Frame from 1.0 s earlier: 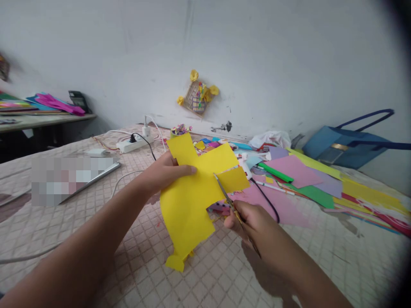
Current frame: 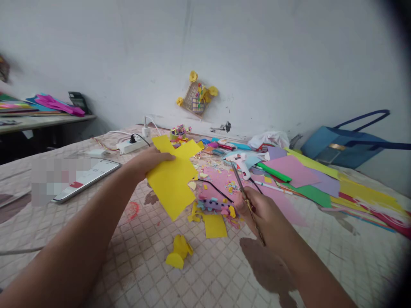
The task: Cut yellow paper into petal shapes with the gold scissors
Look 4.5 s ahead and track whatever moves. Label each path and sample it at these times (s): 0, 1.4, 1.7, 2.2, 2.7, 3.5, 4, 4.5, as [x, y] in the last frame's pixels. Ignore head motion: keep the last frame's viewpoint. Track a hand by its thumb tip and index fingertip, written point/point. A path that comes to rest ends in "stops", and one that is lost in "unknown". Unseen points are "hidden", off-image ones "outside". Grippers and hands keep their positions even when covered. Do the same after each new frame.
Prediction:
gold scissors: [245, 194] [253, 194] [260, 192] stops
large notched yellow paper sheet: [173, 175] [191, 176] stops
small yellow paper piece: [215, 226] [226, 203] [230, 197] [230, 201] [230, 204] [230, 205] [231, 206] [234, 207]
left hand: [179, 158]/[179, 157] [230, 195]/[228, 206] [222, 198]/[225, 195] [219, 204]/[229, 200] [222, 200]/[225, 200] [230, 203]/[231, 202] [231, 203]/[231, 201] [233, 205]/[231, 201]
right hand: [231, 200]/[240, 209] [228, 202]/[235, 203] [238, 191]/[237, 199] [235, 194]/[236, 198] [233, 199]/[234, 203] [234, 197]/[235, 202] [236, 196]/[235, 203] [236, 194]/[234, 203]

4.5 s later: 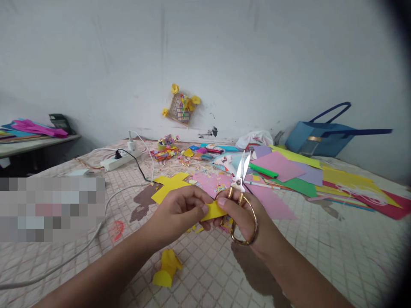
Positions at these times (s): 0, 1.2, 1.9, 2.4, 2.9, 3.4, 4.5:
gold scissors: [239, 191] [236, 201] [235, 200] [234, 198] [229, 203] [231, 202] [233, 196]
small yellow paper piece: [213, 211] [212, 217] [211, 215] [212, 215] [210, 223] [209, 218] [206, 192]
left hand: [213, 209]/[212, 206] [212, 209]/[204, 229] [211, 209]/[201, 226] [213, 212]/[200, 224] [216, 216]/[208, 231] [215, 209]/[211, 231] [215, 203]/[209, 209]
right hand: [216, 198]/[216, 207] [213, 207]/[217, 218] [211, 206]/[219, 214] [209, 209]/[218, 214] [205, 214]/[212, 220] [208, 214]/[214, 218] [211, 201]/[213, 210]

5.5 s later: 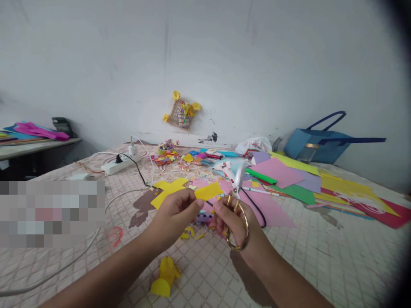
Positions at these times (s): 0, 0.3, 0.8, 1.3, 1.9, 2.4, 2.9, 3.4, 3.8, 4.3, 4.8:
gold scissors: [234, 199] [218, 213] [215, 222] [215, 223] [214, 222] stops
small yellow paper piece: [207, 192] [191, 180] [205, 188] [207, 192] [206, 192] [206, 190] [208, 194] stops
left hand: [205, 202]/[197, 214] [192, 189]/[187, 202] [203, 200]/[195, 211] [205, 203]/[196, 215] [203, 202]/[197, 212] [198, 197]/[193, 206] [201, 199]/[196, 208] [203, 202]/[198, 213] [204, 204]/[199, 215] [206, 208]/[202, 217] [205, 207]/[202, 215]
right hand: [214, 201]/[217, 214] [204, 215]/[211, 225] [201, 225]/[208, 231] [202, 225]/[204, 232] [202, 223]/[207, 233] [202, 223]/[211, 235] [202, 223]/[209, 235] stops

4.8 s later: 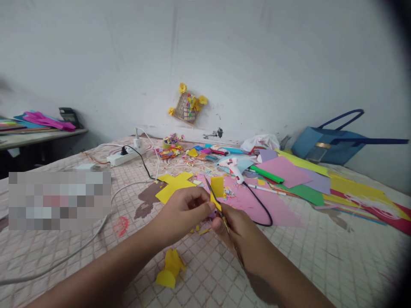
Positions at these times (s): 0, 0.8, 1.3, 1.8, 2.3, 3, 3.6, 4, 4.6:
gold scissors: [222, 216] [219, 228] [220, 228] [218, 226] [218, 221] [220, 220] [221, 217] stops
small yellow paper piece: [216, 190] [208, 199] [209, 200] [208, 197] [209, 192] [211, 192] stops
left hand: [213, 202]/[210, 210] [204, 209]/[219, 187] [206, 208]/[212, 188] [205, 208]/[209, 186] [203, 194]/[206, 180] [203, 194]/[197, 209] [206, 193]/[202, 208] [208, 197]/[206, 212] [209, 199]/[208, 214]
right hand: [209, 218]/[214, 228] [202, 237]/[207, 244] [207, 232]/[208, 243] [208, 231]/[212, 243] [206, 229]/[209, 235] [207, 226]/[209, 231] [209, 223]/[215, 233] stops

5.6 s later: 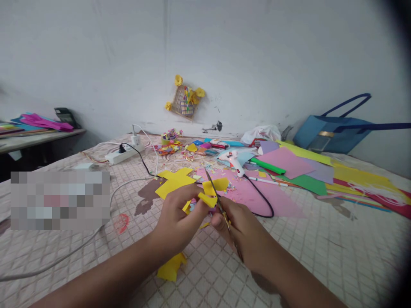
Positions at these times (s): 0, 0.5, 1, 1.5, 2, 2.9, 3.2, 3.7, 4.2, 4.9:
gold scissors: [222, 210] [217, 212] [216, 212] [200, 187] [186, 177] [237, 184] [246, 178] [242, 187] stops
small yellow paper piece: [211, 189] [207, 193] [204, 192] [190, 180] [178, 170] [181, 169] [201, 188] [211, 200] [213, 202] [214, 200]
left hand: [204, 196]/[209, 205] [205, 191]/[204, 201] [185, 174]/[197, 161] [188, 174]/[189, 177] [173, 163]/[174, 163] [182, 170]/[178, 179] [200, 189]/[195, 198] [210, 197]/[209, 200] [212, 205]/[216, 203] [211, 200]/[216, 194]
right hand: [207, 218]/[213, 223] [203, 220]/[209, 225] [204, 217]/[212, 223] [191, 194]/[209, 192] [173, 183]/[194, 182] [227, 188]/[245, 199] [220, 196]/[230, 198] [216, 204]/[227, 202] [212, 207]/[224, 201] [215, 206]/[225, 201]

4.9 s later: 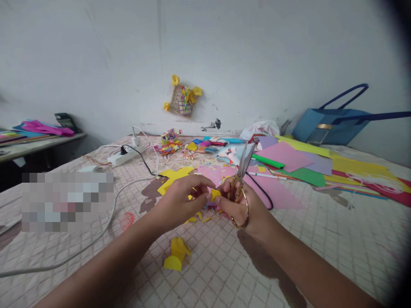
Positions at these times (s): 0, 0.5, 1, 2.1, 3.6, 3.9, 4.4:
left hand: [211, 195]/[216, 189] [213, 196]/[216, 191] [209, 196]/[214, 187] [215, 205]/[216, 200] [213, 199]/[211, 200] [215, 207]/[214, 189] [213, 203]/[214, 191]
right hand: [215, 200]/[224, 195] [211, 205]/[221, 198] [217, 196]/[227, 192] [218, 192]/[229, 190] [216, 197]/[224, 192] [217, 194]/[225, 192] [219, 193]/[225, 191]

